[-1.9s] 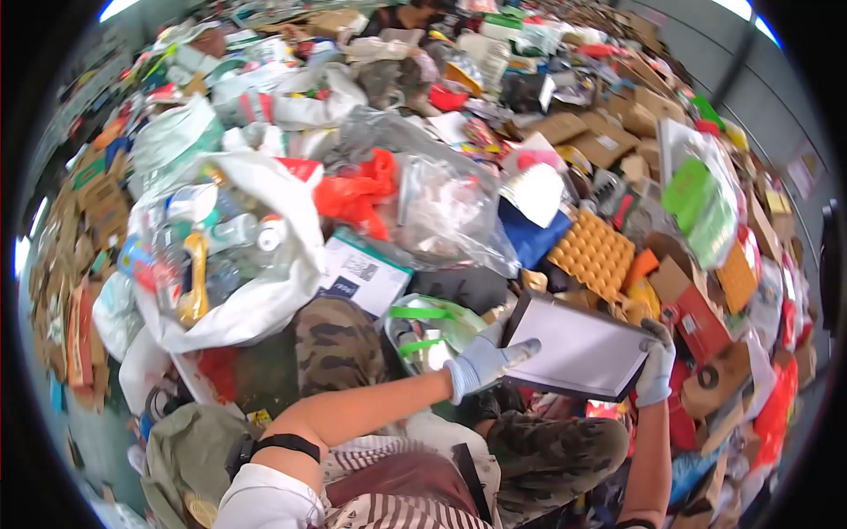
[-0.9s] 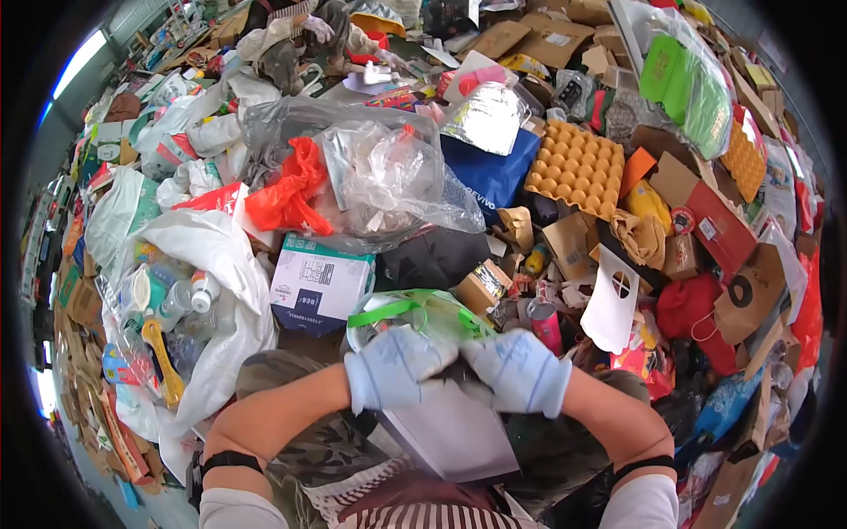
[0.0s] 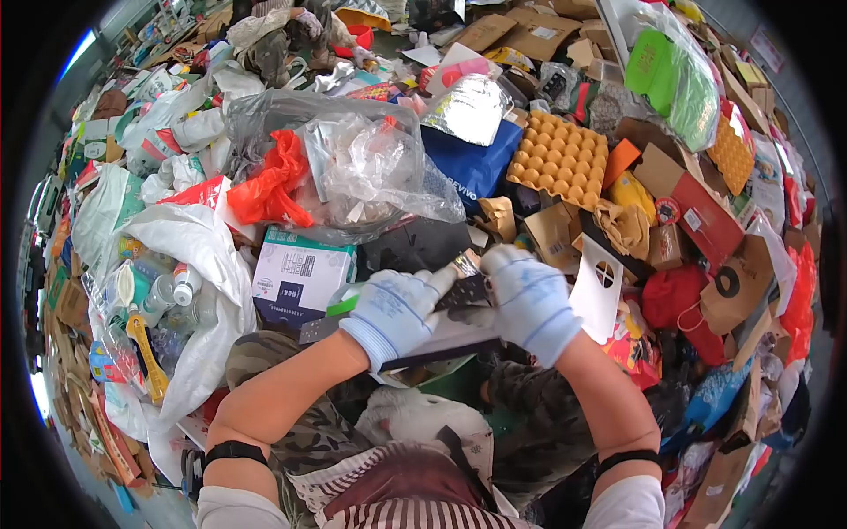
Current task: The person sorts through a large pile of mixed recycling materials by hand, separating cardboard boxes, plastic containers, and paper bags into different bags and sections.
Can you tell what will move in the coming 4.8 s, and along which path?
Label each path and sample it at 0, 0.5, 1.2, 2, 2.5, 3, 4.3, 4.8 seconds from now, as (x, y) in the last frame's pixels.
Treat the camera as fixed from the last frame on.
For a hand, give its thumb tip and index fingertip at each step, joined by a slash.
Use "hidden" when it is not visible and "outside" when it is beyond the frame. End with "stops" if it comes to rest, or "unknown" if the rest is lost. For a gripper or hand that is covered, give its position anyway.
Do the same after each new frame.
dark box lid with white inside: (430, 337) (423, 369) (362, 215) (347, 279) (372, 244) (309, 340) hidden hidden
plastic bag with green handles: (347, 304) (347, 304) (347, 304) (347, 304) (347, 304) (347, 304) (347, 304) (354, 358)
orange printed food package: hidden hidden hidden hidden hidden hidden (630, 195) (425, 333)
left hand: (425, 306)/(437, 268) (410, 327)/(419, 309) (307, 199)/(330, 201) (332, 231)/(348, 234) (299, 218)/(322, 213) (253, 350)/(256, 328) (462, 271)/(445, 223) (378, 343)/(367, 308)
right hand: (474, 309)/(495, 260) (498, 322)/(495, 313) (384, 314)/(386, 325) (378, 363)/(371, 323) (454, 261)/(448, 256) (542, 233)/(532, 231) (724, 206)/(721, 185) (450, 310)/(448, 288)

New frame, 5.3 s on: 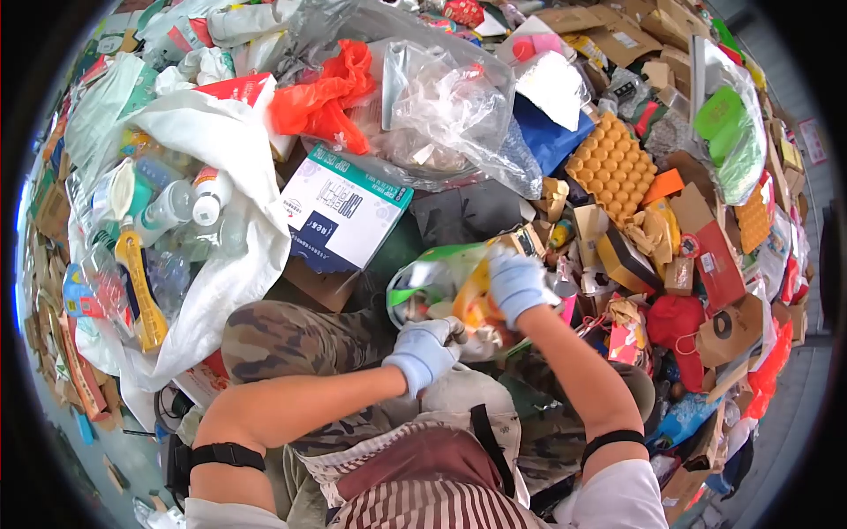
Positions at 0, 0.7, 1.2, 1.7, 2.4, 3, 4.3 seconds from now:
plastic bag with green handles: (443, 298) (467, 310) (500, 340) (447, 324) (450, 306) (473, 343) (434, 314)
orange printed food package: (479, 294) (489, 301) (453, 327) (466, 327) (433, 321) (464, 314) (464, 314)
black and gold box: (629, 262) (629, 262) (629, 262) (629, 262) (631, 240) (611, 297) (637, 228)
left hand: (458, 347)/(456, 338) (474, 383)/(480, 340) (458, 349)/(464, 311) (490, 312)/(466, 279) (485, 311)/(479, 275) (475, 333)/(458, 303) (444, 324)/(452, 333)
right hand: (499, 268)/(497, 259) (511, 289)/(517, 267) (410, 319)/(401, 303) (529, 290)/(519, 281) (642, 259)/(651, 233) (701, 323)/(698, 305) (671, 156)/(648, 107)

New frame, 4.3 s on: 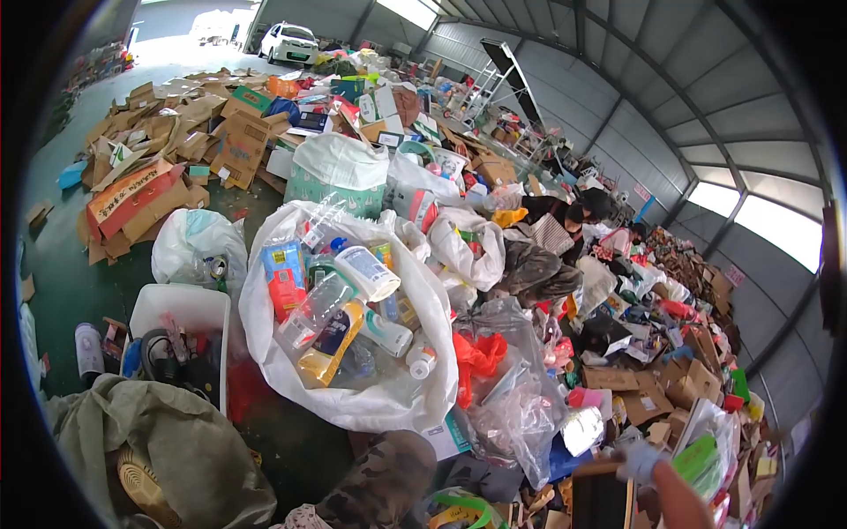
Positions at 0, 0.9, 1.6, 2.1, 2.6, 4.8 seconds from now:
plastic bag with green handles: (463, 510) (476, 524) (491, 520) (485, 525) (460, 524) (460, 524)
flattened beige printed carton: hidden hidden (577, 528) (630, 527) outside hidden
left hand: (462, 520)/(470, 524) (494, 482)/(492, 488) (525, 490)/(514, 491) (529, 498)/(521, 501) (525, 503)/(529, 487) unknown
right hand: (631, 460)/(630, 442) outside outside outside outside unknown

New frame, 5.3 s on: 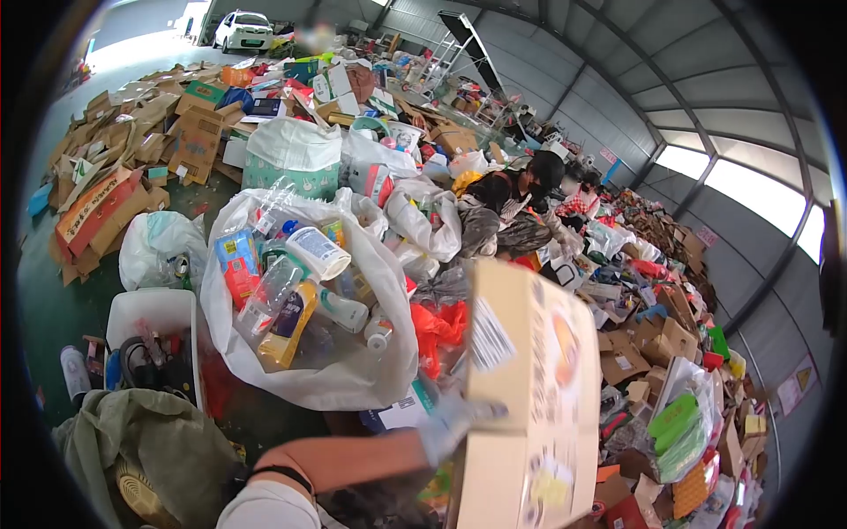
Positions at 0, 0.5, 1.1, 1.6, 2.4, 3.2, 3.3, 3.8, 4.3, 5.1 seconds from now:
small brown box with black tape: (485, 482) (485, 482) (485, 482) (523, 471) (538, 480) (520, 491) (516, 491) outside (510, 491) (474, 504)

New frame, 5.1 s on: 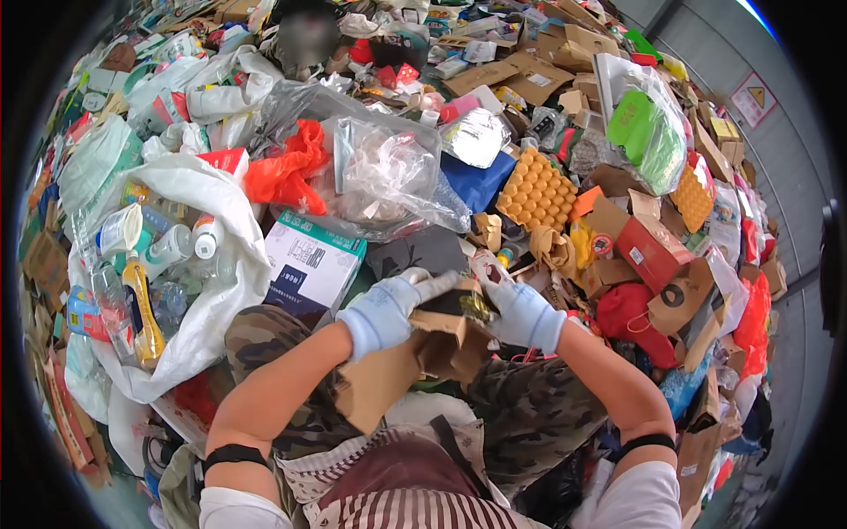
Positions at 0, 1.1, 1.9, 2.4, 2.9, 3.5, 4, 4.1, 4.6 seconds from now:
plastic bag with green handles: (412, 342) (412, 342) (397, 340) (407, 329) (405, 324) (415, 326) (405, 320) (407, 321) (438, 307)
small brown box with black tape: (423, 346) (450, 277) (421, 321) hidden hidden hidden hidden hidden hidden
flattened white snack carton: (499, 280) (499, 280) (499, 280) (499, 280) (499, 280) (497, 282) (517, 263) (507, 237) (433, 305)
left hand: (418, 319)/(455, 278) (459, 267)/(452, 233) (385, 359)/(372, 329) (367, 355)/(381, 366) (361, 308)/(371, 308) (441, 301)/(435, 307) (412, 295)/(406, 300) (420, 288)/(414, 295) (417, 273)/(410, 265)
right hand: (480, 315)/(485, 296) (485, 268)/(466, 245) (437, 308)/(440, 285) (361, 364)/(364, 324) (360, 362)/(355, 338) (499, 280)/(507, 272) (510, 260)/(519, 248) (510, 270)/(522, 252) (462, 328)/(452, 305)

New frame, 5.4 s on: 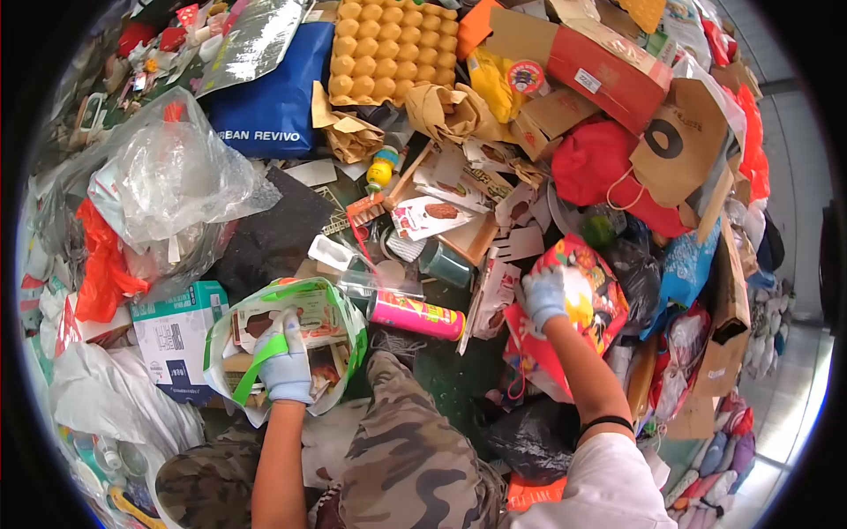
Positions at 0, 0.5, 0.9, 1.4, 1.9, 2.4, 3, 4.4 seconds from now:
plastic bag with green handles: (285, 346) (288, 342) (291, 346) (293, 348) (291, 346) (293, 345) (293, 344) (259, 455)
red cartoon gift bag: (572, 315) (546, 354) stops
bunch of white snack cartons: (434, 214) (424, 216) (513, 149) (508, 291) (474, 296) (460, 303) (507, 250) (232, 405)
left hand: (291, 319)/(292, 315) (290, 322)/(291, 319) (289, 326)/(290, 319) (286, 328)/(287, 322) (288, 328)/(291, 321) (290, 332)/(291, 325) (290, 333)/(287, 326) (238, 466)/(245, 450)
right hand: (517, 287)/(528, 287) (443, 220)/(445, 183) (507, 172)/(506, 171) (495, 291)/(524, 293) (468, 301)/(473, 289) (452, 306)/(455, 291) (523, 267)/(528, 249) (263, 440)/(225, 380)

